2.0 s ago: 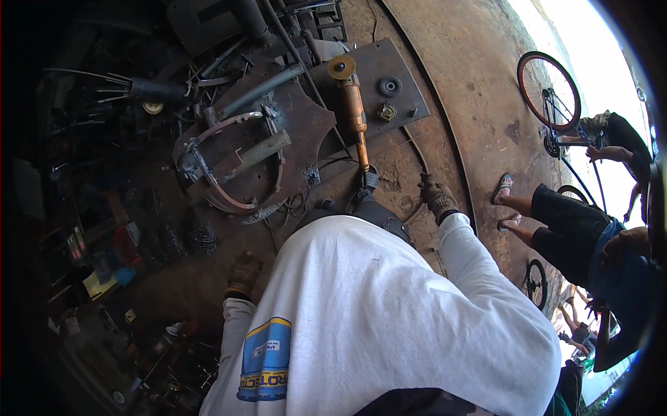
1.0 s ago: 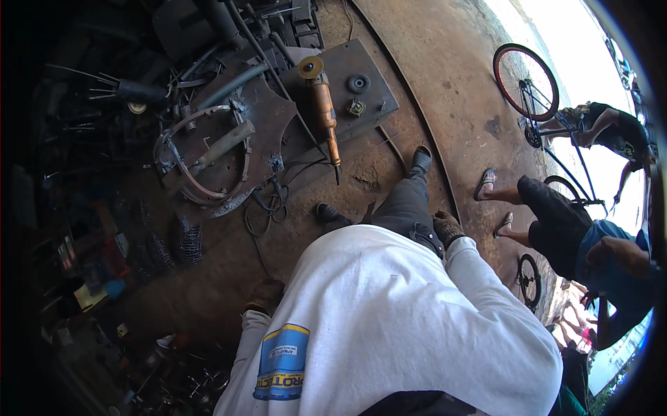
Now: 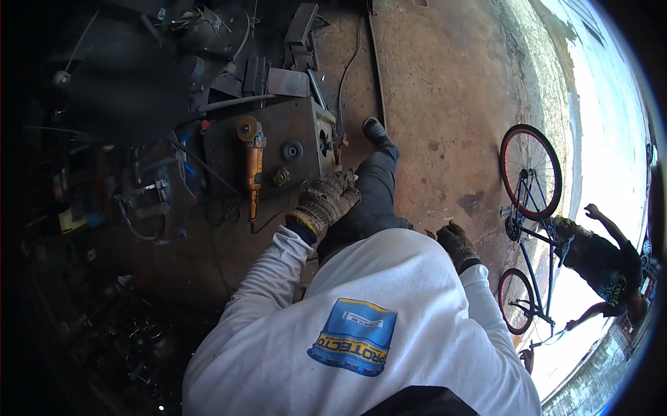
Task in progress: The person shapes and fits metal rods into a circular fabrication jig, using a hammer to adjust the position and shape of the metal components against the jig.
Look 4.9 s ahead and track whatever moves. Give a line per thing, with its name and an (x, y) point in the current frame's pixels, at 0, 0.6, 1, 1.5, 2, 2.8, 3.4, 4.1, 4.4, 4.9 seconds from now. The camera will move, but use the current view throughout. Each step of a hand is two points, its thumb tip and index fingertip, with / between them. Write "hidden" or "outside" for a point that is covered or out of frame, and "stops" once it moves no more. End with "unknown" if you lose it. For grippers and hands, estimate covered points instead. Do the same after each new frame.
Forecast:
left hand: (355, 194)/(352, 175) (345, 103)/(338, 103) (315, 93)/(311, 97) (262, 96)/(256, 101) (262, 92)/(257, 99) (310, 82)/(304, 84) (277, 92)/(267, 97) (269, 101)/(264, 108) (271, 98)/(265, 105) (270, 94)/(263, 99)
right hand: (443, 224)/(439, 227) (414, 92)/(415, 86) (417, 89)/(417, 81) (416, 81)/(416, 71) (417, 84)/(417, 73) (414, 84)/(413, 82) (410, 91)/(409, 89) stops

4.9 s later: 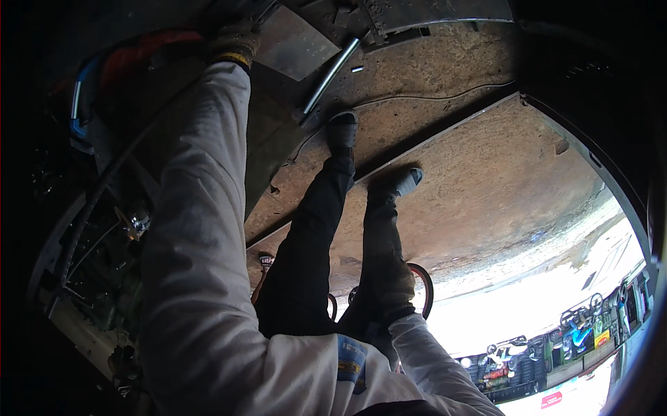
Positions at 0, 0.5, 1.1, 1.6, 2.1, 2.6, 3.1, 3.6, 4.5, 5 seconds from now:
small dark metal part with ring: hidden hidden (409, 158) (402, 156) (396, 200) (401, 212) hidden hidden (413, 244) (434, 269)
long thin welding rod: hidden hidden (390, 176) (345, 111) hidden hidden hidden hidden hidden hidden
left hand: (258, 27)/(247, 20) (319, 31)/(314, 17) (398, 177)/(402, 168) (347, 120)/(349, 111) (279, 34)/(264, 26) (267, 18)/(257, 10) (405, 169)/(396, 154) (327, 137)/(324, 130) (354, 163)/(351, 158) (289, 260)/(279, 247)
right hand: (376, 264)/(387, 246) (385, 237)/(394, 221) (402, 172)/(408, 159) (417, 180)/(400, 153) (406, 204)/(398, 192) (401, 217)/(396, 215) (399, 211)/(397, 201) (396, 231)/(393, 221) (414, 240)/(412, 246) (433, 257)/(431, 264)

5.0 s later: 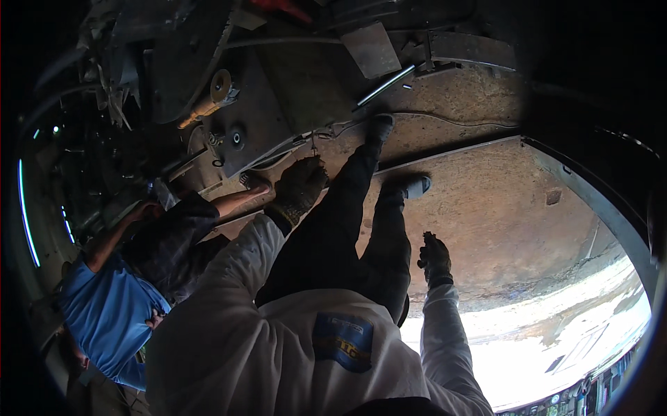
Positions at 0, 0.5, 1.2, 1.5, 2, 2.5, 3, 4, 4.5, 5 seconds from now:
small dark metal part with ring: (426, 244) (427, 271) (425, 246) (350, 210) (229, 193) (129, 225) (151, 217) (181, 228) (196, 233) hidden
left hand: (324, 173)/(320, 161) (272, 133)/(270, 128) (345, 190)/(338, 169) (362, 230)/(374, 219) (264, 177)/(273, 178) (112, 198)/(124, 213) (137, 207)/(148, 194) (167, 219)/(179, 216) (183, 220)/(195, 211) (187, 215)/(197, 201)
right hand: (428, 232)/(424, 240) (427, 259)/(424, 264) (435, 235)/(425, 237) (356, 225)/(368, 189) (207, 248)/(180, 210) (158, 191)/(153, 138) unknown

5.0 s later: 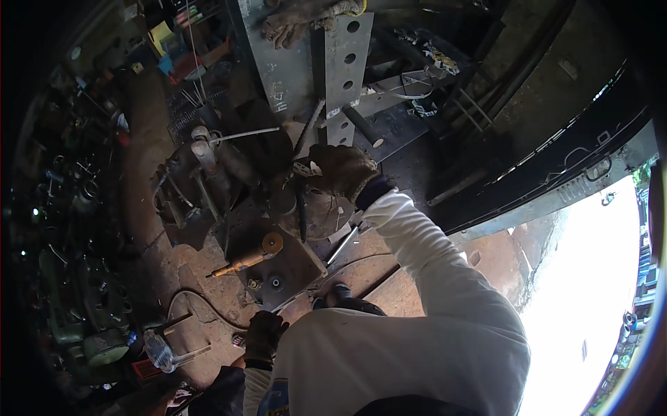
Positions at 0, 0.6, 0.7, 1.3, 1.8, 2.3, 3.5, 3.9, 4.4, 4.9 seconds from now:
small dark metal part with ring: hidden hidden hidden hidden hidden hidden (164, 286) (138, 280) (116, 239) (135, 215)
left hand: (274, 318)/(278, 310) (287, 301)/(289, 287) (291, 300)/(287, 281) (257, 291)/(273, 274) (242, 305)/(256, 287) (240, 314)/(249, 308) (160, 282)/(168, 282) (136, 276)/(142, 275) (107, 231)/(119, 226) (129, 214)/(137, 207)
right hand: (309, 182)/(315, 155) (287, 294)/(270, 280) (283, 290)/(266, 276) (286, 292)/(267, 273) (261, 311)/(246, 300) (247, 322)/(241, 309) (164, 285)/(162, 275) (134, 275)/(138, 269) (124, 232)/(127, 229) (131, 209)/(132, 203)

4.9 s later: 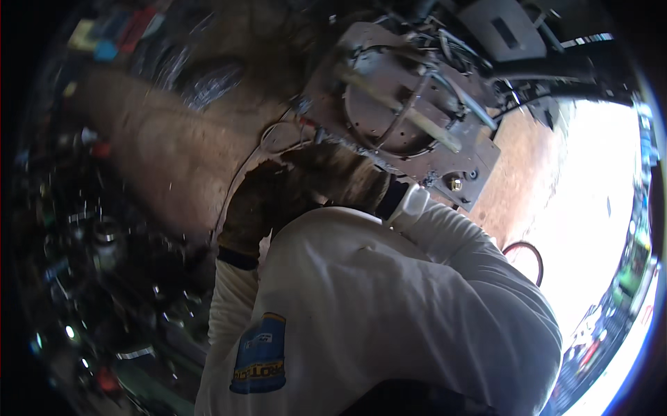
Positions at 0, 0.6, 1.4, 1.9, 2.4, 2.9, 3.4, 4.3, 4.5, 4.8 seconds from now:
small dark metal part with ring: (302, 182) (271, 141) (287, 134) (285, 131) (311, 122) (315, 128) (315, 132) (426, 169) (428, 167) (399, 150)
left hand: (279, 189)/(280, 167) (272, 144)/(291, 124) (275, 143)/(301, 125) (281, 140)/(301, 124) (304, 129)/(321, 108) (316, 116)/(323, 112) (312, 123)/(319, 112) (387, 43)/(393, 40) (377, 15)/(383, 11) (344, 91)/(365, 84)
right hand: (300, 174)/(280, 164) (262, 144)/(271, 121) (289, 131)/(292, 119) (288, 137)/(287, 117) (323, 130)/(328, 98) (337, 132)/(336, 104) (338, 128)/(338, 106) (411, 182)/(432, 157) (414, 178)/(431, 158) (379, 165)/(405, 133)

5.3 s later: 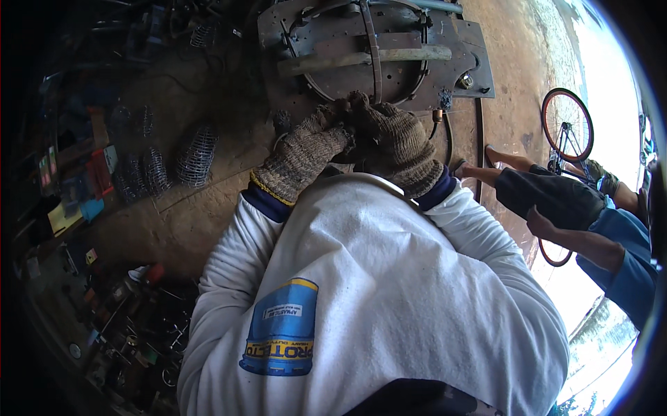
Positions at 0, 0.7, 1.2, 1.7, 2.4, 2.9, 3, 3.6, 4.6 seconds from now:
small dark metal part with ring: (354, 120) (344, 125) (404, 78) hidden hidden hidden hidden hidden hidden
left hand: (337, 127)/(351, 104) (323, 141)/(335, 122) (322, 125)/(332, 119) (307, 138)/(318, 134) (304, 82)/(295, 58) (351, 56)/(354, 35) (349, 54)/(352, 36) (354, 55)/(354, 45) (357, 57)/(363, 50)
right hand: (350, 137)/(346, 106) (347, 139)/(342, 112) (399, 85)/(397, 66) (386, 62)/(386, 40) (378, 64)/(385, 38) (369, 69)/(381, 33) (369, 68)/(381, 33) (368, 70)/(377, 39) (374, 66)/(386, 36)

